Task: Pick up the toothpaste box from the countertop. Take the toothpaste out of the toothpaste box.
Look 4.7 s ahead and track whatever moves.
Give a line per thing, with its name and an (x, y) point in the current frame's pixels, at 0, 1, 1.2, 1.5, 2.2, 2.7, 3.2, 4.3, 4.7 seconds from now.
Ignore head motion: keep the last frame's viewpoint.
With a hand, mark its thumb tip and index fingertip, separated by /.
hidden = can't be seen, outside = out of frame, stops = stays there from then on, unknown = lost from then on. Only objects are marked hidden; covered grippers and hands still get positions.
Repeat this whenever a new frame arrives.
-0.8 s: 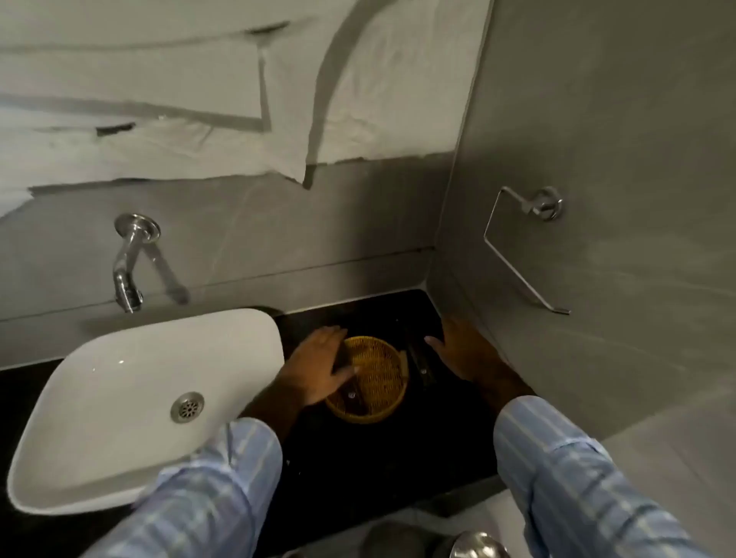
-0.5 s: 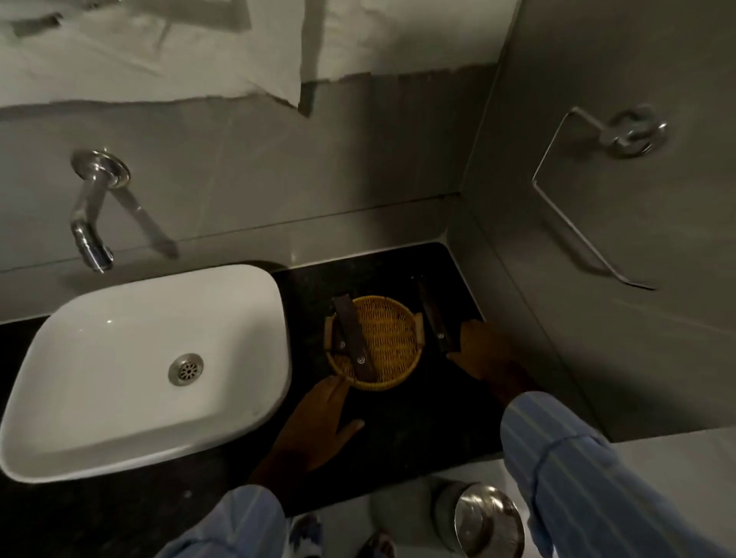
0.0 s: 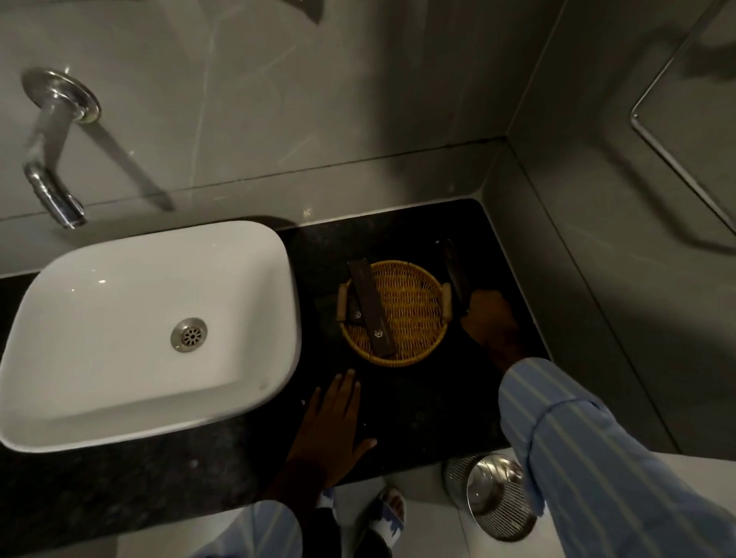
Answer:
long dark brown toothpaste box: (455, 280) (509, 155) (548, 81) outside outside outside outside outside outside
small red and blue toothpaste tube: hidden hidden hidden hidden hidden hidden hidden outside (458, 53)
left hand: (375, 436)/(356, 382) (425, 82)/(376, 67) outside outside outside outside outside/(413, 2) (443, 4)/(462, 23) (470, 64)/(474, 66)
right hand: (468, 314)/(476, 311) (558, 233)/(568, 209) (605, 190)/(612, 153) (716, 104)/(729, 59) (689, 107)/outside outside outside outside outside

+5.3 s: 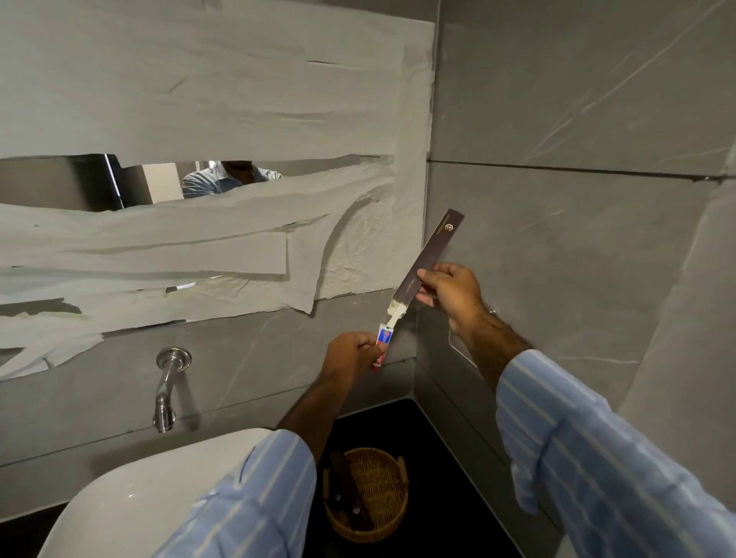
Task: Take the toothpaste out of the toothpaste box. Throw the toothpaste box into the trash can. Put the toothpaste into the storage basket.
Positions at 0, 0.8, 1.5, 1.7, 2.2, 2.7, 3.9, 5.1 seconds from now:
long dark brown toothpaste box: (428, 259) (460, 420) outside outside outside hidden hidden hidden
small red and blue toothpaste tube: (382, 346) (407, 449) outside outside outside outside (443, 458) (384, 455)
white toothbrush: (389, 329) (413, 423) outside outside outside outside (439, 455) (367, 462)
left hand: (383, 345)/(379, 354) (412, 451)/(415, 449) outside outside outside outside (424, 435)/(423, 434) (368, 434)/(364, 436)
right hand: (423, 272)/(428, 268) (464, 439)/(460, 442) outside outside outside outside (444, 466)/(448, 460) (384, 446)/(382, 447)

